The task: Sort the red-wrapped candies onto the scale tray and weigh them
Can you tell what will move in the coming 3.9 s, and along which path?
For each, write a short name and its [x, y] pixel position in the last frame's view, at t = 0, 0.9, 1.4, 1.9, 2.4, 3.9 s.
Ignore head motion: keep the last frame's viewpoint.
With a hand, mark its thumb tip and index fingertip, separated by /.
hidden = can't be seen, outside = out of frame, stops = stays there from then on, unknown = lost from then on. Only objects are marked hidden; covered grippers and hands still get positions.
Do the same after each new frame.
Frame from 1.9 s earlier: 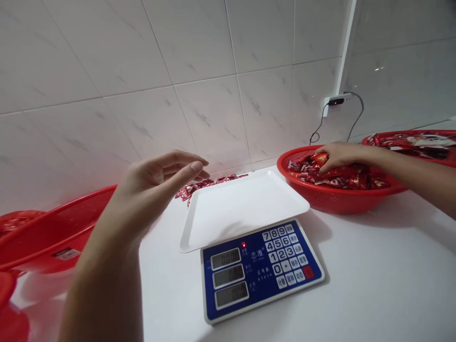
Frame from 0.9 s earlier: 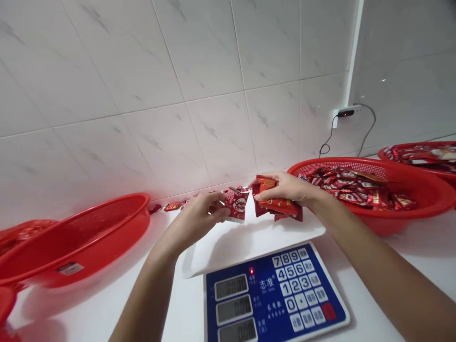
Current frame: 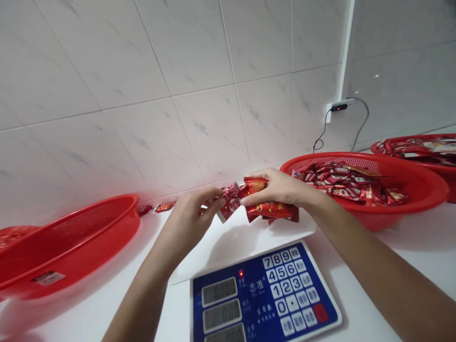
red and white patterned candy: [231, 199] [231, 196] [229, 184] [230, 198] [230, 203] [238, 209]
left hand: [227, 199]/[229, 203] [221, 201]/[225, 198] [215, 189]/[221, 191] [228, 198]/[222, 196] [226, 204]/[220, 201] [225, 202]/[221, 200]
right hand: [242, 206]/[239, 187] [239, 207]/[240, 196] [239, 193]/[245, 191] [237, 205]/[238, 199] [237, 200]/[242, 193] [234, 201]/[237, 199]

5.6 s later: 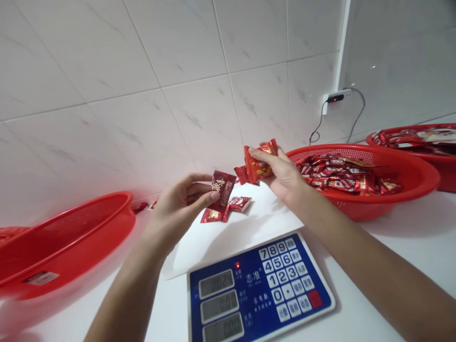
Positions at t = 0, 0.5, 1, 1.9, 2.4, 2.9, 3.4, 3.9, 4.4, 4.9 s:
large orange-red snack packet: [260, 163] [257, 199] [270, 205] [267, 215] [274, 211] [269, 212] [270, 212] [273, 212] [272, 211] [265, 195]
dark red candy with white label: [222, 190] [222, 187] [230, 193] [228, 205] [228, 205] [227, 209] [229, 211] [233, 210] [234, 212] [233, 219]
left hand: [227, 190]/[217, 182] [222, 188]/[219, 182] [232, 196]/[226, 190] [221, 215]/[227, 206] [215, 197]/[208, 217] [216, 204]/[215, 219] [218, 203]/[213, 222] [219, 205]/[216, 220] [224, 206]/[219, 225] [223, 195]/[223, 203]
right hand: [245, 150]/[260, 146] [226, 195]/[229, 189] [237, 199]/[239, 199] [235, 213]/[243, 209] [235, 203]/[230, 199] [232, 209]/[227, 200] [235, 211]/[231, 201] [238, 213]/[235, 205] [238, 209]/[237, 202] [234, 182]/[248, 182]

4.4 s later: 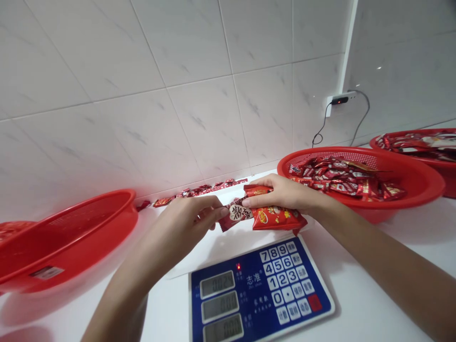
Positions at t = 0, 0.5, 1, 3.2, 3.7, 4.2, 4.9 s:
large orange-red snack packet: [274, 214] [267, 198] [244, 200] [242, 184] [247, 175] [239, 200] [250, 209]
red candy with round logo: hidden hidden hidden hidden hidden [166, 168] [188, 188]
red candy with white edges: hidden hidden [279, 224] [283, 197] [284, 188] [281, 202] [285, 187]
left hand: [226, 208]/[221, 226] [226, 196]/[225, 205] [247, 198]/[238, 198] unknown
right hand: [241, 212]/[239, 204] [236, 184]/[251, 185] [230, 193]/[241, 193] [253, 177]/[239, 177] [264, 169]/[240, 172] [252, 194]/[239, 179] [262, 170]/[250, 168]

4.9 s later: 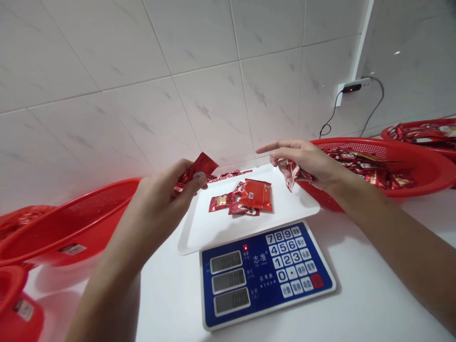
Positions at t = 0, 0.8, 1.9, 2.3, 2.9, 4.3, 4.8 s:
red candy with round logo: [199, 171] [209, 176] [223, 200] [225, 213] [225, 213] hidden hidden
red candy with white edges: [291, 174] [291, 177] [289, 174] [288, 175] [288, 174] [324, 167] hidden
left hand: [202, 178]/[194, 190] [213, 182]/[205, 180] [218, 202]/[215, 208] [216, 202]/[217, 193] [218, 200]/[218, 194] unknown
right hand: [269, 157]/[257, 154] [264, 160]/[253, 159] [262, 152]/[257, 152] [263, 154]/[256, 154] [263, 153]/[257, 153] [315, 156]/[314, 153] [357, 198]/[354, 192]

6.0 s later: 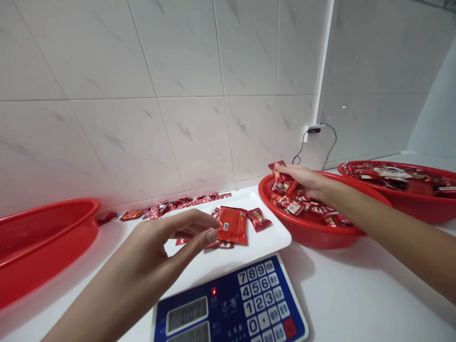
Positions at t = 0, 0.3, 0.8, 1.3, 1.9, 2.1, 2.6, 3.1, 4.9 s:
small orange-red candy: hidden hidden hidden hidden hidden hidden [205, 217] [183, 248] hidden
left hand: [219, 230]/[221, 233] [155, 202]/[157, 204] [184, 214]/[187, 222] [187, 226]/[188, 224] [206, 234]/[205, 237] [192, 230]/[192, 236] [194, 235]/[200, 237] [194, 230]/[198, 233] unknown
right hand: [273, 167]/[277, 176] [294, 175]/[293, 182] [296, 190]/[314, 197] [295, 193]/[292, 192] [261, 223]/[264, 228] [281, 191]/[286, 192] [211, 217]/[198, 205] [231, 188]/[224, 180] unknown

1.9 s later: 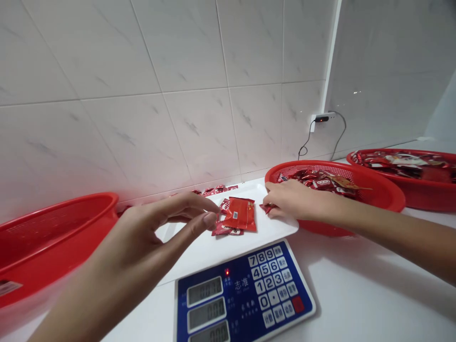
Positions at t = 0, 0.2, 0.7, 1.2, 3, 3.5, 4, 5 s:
small orange-red candy: hidden hidden [218, 202] [200, 230] hidden hidden hidden hidden
handful of red and gold candies: hidden hidden hidden hidden hidden hidden [256, 159] [249, 194]
left hand: [220, 218]/[219, 221] [207, 214]/[207, 220] [210, 218]/[215, 220] [209, 214]/[212, 217] unknown
right hand: [269, 212]/[271, 216] [288, 180]/[293, 181] [221, 206]/[208, 195] [239, 179]/[232, 171] unknown

